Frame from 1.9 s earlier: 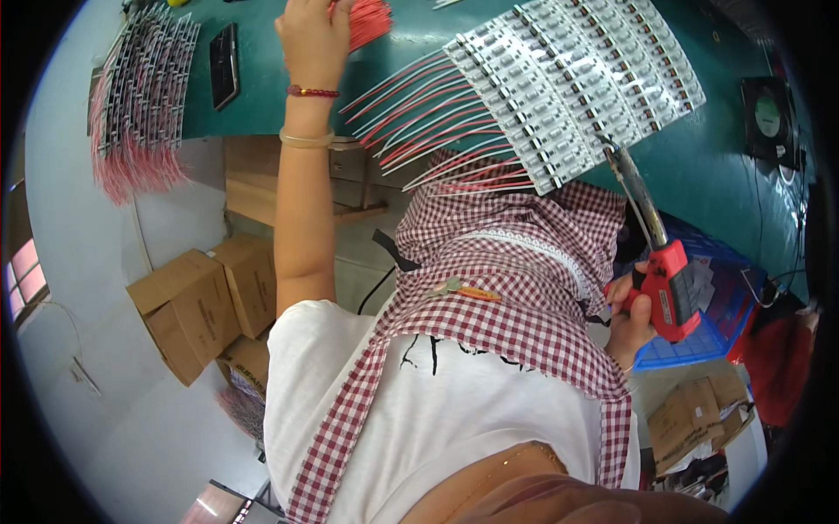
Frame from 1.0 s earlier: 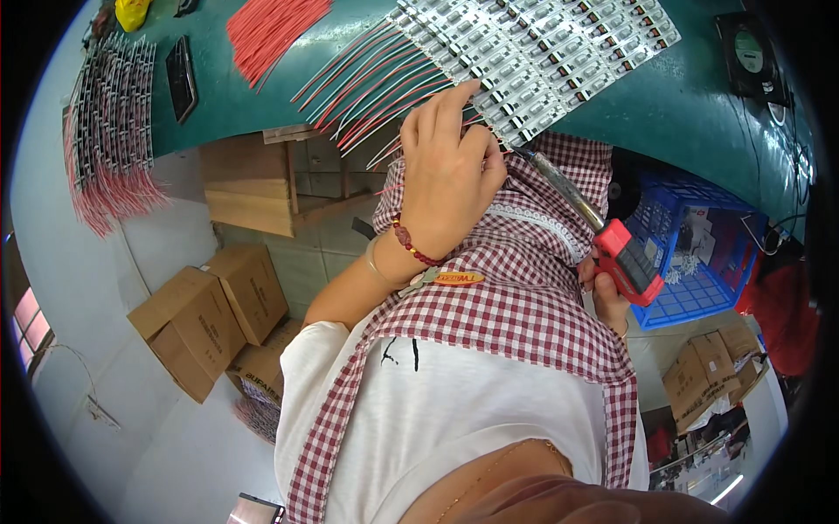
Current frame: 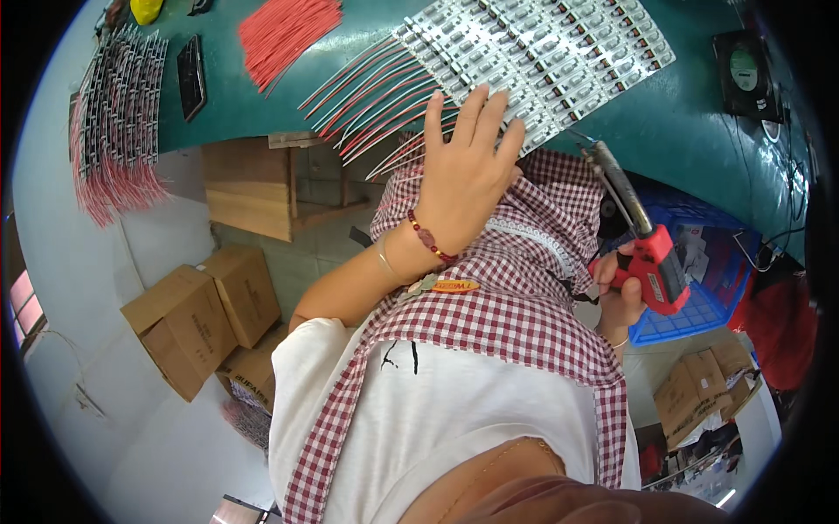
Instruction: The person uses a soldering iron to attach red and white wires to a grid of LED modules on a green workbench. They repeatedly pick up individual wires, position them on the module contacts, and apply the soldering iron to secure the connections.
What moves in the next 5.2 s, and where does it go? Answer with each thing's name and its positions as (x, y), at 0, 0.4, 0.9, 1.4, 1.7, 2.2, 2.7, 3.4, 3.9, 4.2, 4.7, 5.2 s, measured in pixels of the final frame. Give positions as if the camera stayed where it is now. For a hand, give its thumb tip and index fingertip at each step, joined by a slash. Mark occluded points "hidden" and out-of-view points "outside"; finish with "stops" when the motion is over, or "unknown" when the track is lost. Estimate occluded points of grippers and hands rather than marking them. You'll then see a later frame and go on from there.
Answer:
red soldering gun: (653, 252) (690, 238) (720, 227) (729, 212) (725, 207) (716, 198) (677, 157) (570, 115) (576, 122) (571, 119) (570, 118) (577, 117)
white LED module panel: (535, 55) (511, 64) (522, 76) stops
small bunch of white wires: hidden hidden hidden outside outside outside (359, 70) (343, 90) stops
left hand: (510, 174)/(518, 130) (464, 190)/(474, 155) outside outside outside outside (398, 59)/(405, 51) (406, 70)/(425, 45) (409, 69)/(426, 45) stops
right hand: (634, 289)/(623, 242) (674, 270)/(655, 226) (705, 262)/(682, 211) (717, 246)/(691, 195) unknown

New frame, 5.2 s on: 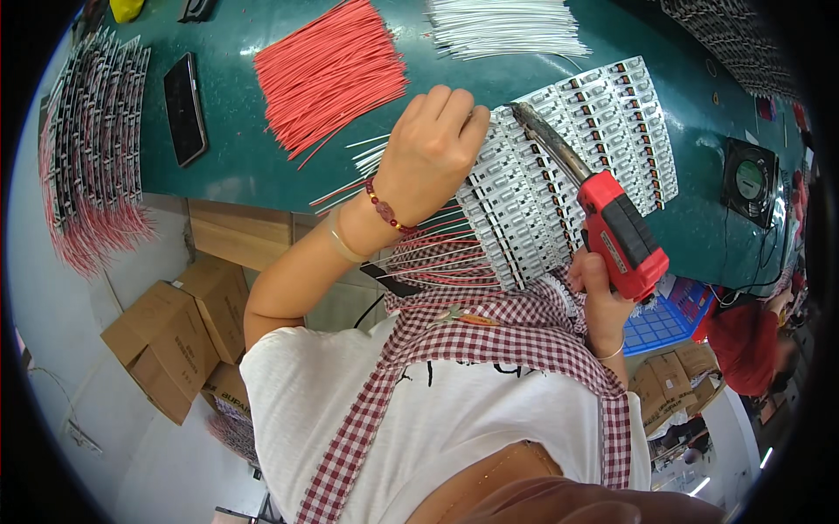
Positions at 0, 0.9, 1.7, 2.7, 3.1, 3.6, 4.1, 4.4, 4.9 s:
red soldering gun: (602, 198) (741, 268) (684, 223) (594, 194) (596, 192) (626, 210) (602, 212) (593, 215) (615, 228)
small bunch of white wires: (384, 152) (398, 146) (393, 138) (401, 143) (401, 141) (398, 137) (403, 153) stops
left hand: (465, 132)/(484, 111) (477, 133)/(496, 112) (465, 133)/(489, 112) (477, 133)/(496, 111) (479, 134)/(497, 111) (475, 131)/(493, 111) (484, 144)/(505, 123) stops
right hand: (577, 255)/(583, 234) (727, 305)/(714, 258) (664, 266)/(655, 229) (570, 248)/(580, 242) (570, 251)/(584, 235) (604, 257)/(606, 226) (582, 259)/(585, 241) (565, 268)/(575, 251) (588, 273)/(596, 245)

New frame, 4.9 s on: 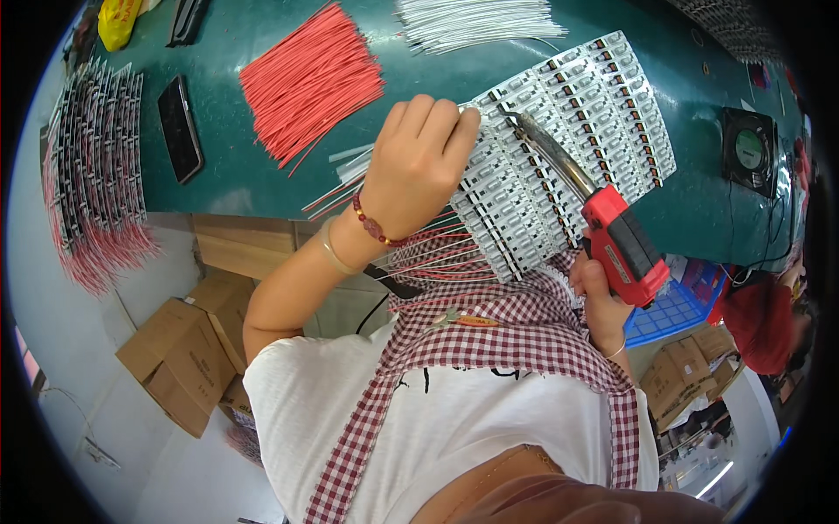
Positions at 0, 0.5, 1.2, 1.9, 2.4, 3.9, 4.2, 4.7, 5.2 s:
red soldering gun: (604, 211) (585, 216) (605, 231) (598, 234) (605, 236) (590, 241) (601, 247) (604, 258) (596, 262)
small bunch of white wires: (368, 160) (379, 179) (382, 186) (383, 189) (383, 182) (390, 199) stops
left hand: (454, 142)/(474, 114) (462, 153)/(480, 126) (469, 161)/(486, 136) (471, 165)/(487, 140) (469, 162)/(485, 139) (471, 177)/(493, 154) (471, 175)/(492, 153) (477, 185)/(498, 164) (474, 185)/(498, 164)
right hand: (580, 261)/(587, 231) (562, 267)/(566, 253) (579, 275)/(587, 242) (567, 279)/(575, 257) (572, 280)/(576, 260) (566, 282)/(572, 263) (568, 288)/(573, 273) (569, 293)/(572, 280) (565, 298)/(571, 282)

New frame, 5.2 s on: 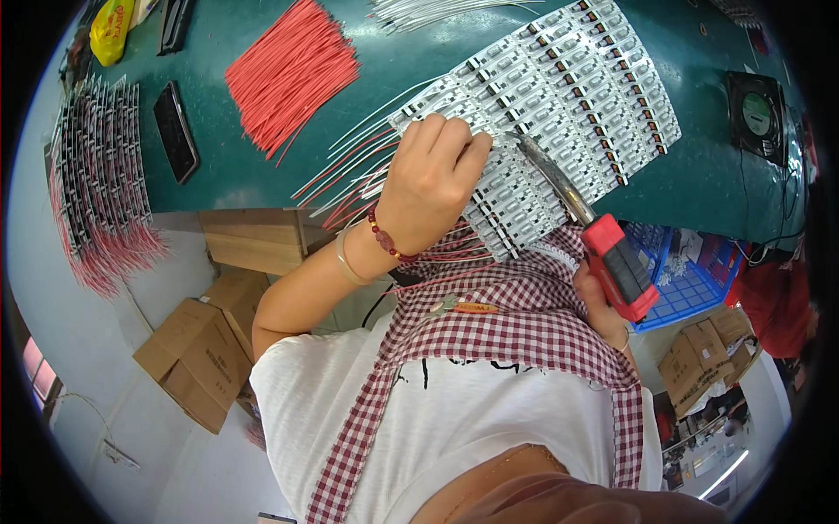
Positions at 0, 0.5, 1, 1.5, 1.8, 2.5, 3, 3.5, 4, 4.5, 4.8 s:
red soldering gun: (603, 240) (609, 240) (609, 245) (602, 243) (610, 246) (597, 252) (609, 261) (606, 265) (608, 270) (602, 268) (593, 265)
small bunch of white wires: (380, 181) (379, 183) (387, 179) (389, 193) (391, 192) (397, 203) (400, 220) (401, 223) (406, 231) (401, 225) (400, 225)
left hand: (462, 161)/(485, 137) (462, 161)/(484, 139) (471, 172)/(493, 147) (477, 167)/(495, 146) (478, 165)/(493, 145) (480, 179)/(500, 162) (485, 189)/(507, 169) (489, 190)/(507, 170) (495, 202)/(516, 181) (486, 191)/(505, 176) (486, 190)/(505, 177)
right hand: (572, 279)/(578, 262) (574, 279)/(580, 265) (573, 284)/(577, 271) (570, 283)/(575, 269) (574, 284)/(580, 270) (570, 290)/(575, 277) (575, 296)/(579, 282) (574, 302)/(578, 288) (573, 305)/(578, 292) (572, 302)/(574, 289) (569, 298)/(573, 285)

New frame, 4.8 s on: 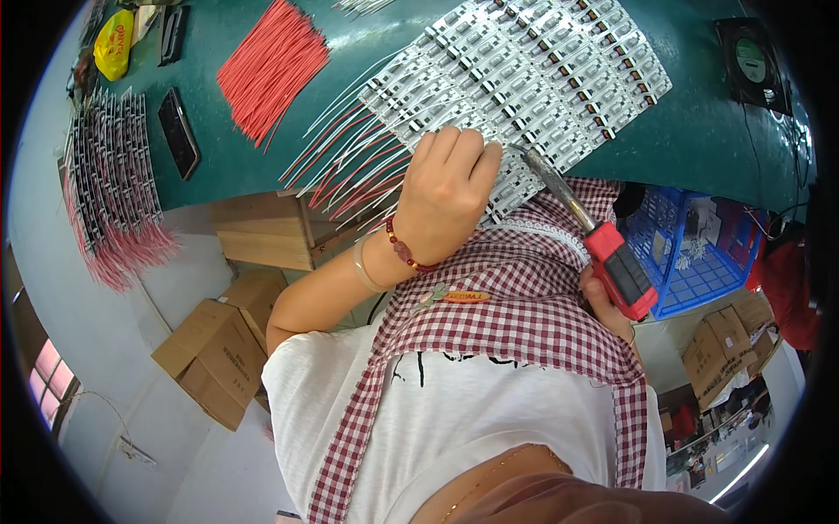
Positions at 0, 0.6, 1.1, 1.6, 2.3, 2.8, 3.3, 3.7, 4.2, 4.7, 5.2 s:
red soldering gun: (604, 245) (617, 253) (608, 253) (626, 256) (686, 226) (692, 214) (687, 211) (655, 243) (620, 240) (609, 246) (620, 250)
small bunch of white wires: hidden hidden hidden hidden hidden outside (358, 0) (440, 173) (409, 212) stops
left hand: (479, 166)/(496, 150) (485, 158)/(492, 153) (491, 159)/(497, 152) (492, 158)/(497, 153) outside outside outside (463, 170)/(479, 161) (493, 170)/(503, 162) stops
right hand: (580, 282)/(584, 268) (586, 287)/(589, 274) (577, 286)/(583, 274) (588, 290)/(593, 277) (663, 260)/(656, 216) (671, 251)/(658, 205) (664, 245)/(655, 206) (634, 284)/(625, 237) (597, 278)/(595, 264) (582, 278)/(588, 268) (586, 282)/(591, 273)

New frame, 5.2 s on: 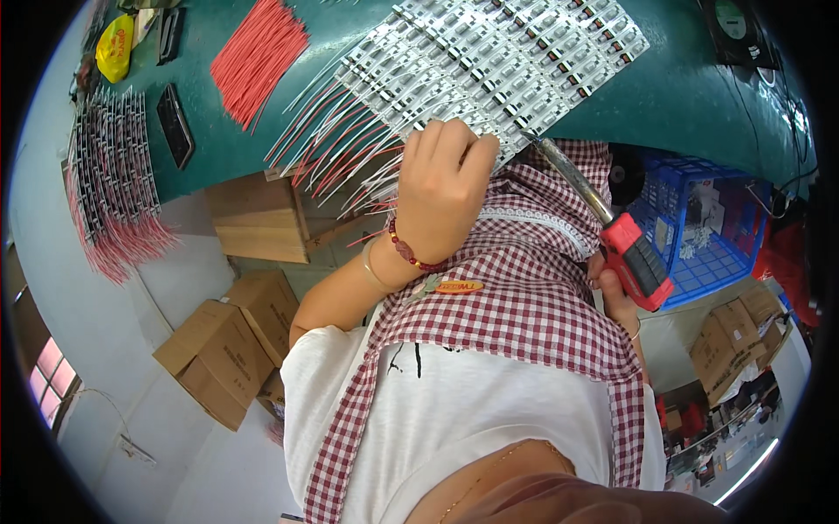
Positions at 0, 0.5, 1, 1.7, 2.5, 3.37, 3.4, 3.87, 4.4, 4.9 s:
red soldering gun: (621, 237) (603, 241) (602, 241) (646, 212) (689, 154) (705, 131) (707, 133) (704, 110) stops
small bunch of white wires: (395, 196) (399, 200) (402, 198) (396, 193) outside hidden hidden hidden hidden hidden
small bunch of red wires: hidden hidden hidden hidden hidden (249, 52) (249, 52) (177, 74) (222, 60) (240, 52)
left hand: (483, 152)/(492, 144) (486, 156)/(495, 149) (487, 154)/(495, 148) (477, 151)/(478, 147) outside (267, 43)/(263, 38) (266, 42)/(262, 36) (163, 71)/(176, 52) (215, 60)/(225, 38) (235, 53)/(238, 33)
right hand: (587, 271)/(592, 262) (583, 267)/(588, 261) (581, 268)/(587, 258) (617, 251)/(612, 206) (667, 198)/(652, 153) (685, 175)/(665, 127) (686, 176)/(666, 128) (701, 151)/(667, 117) stops

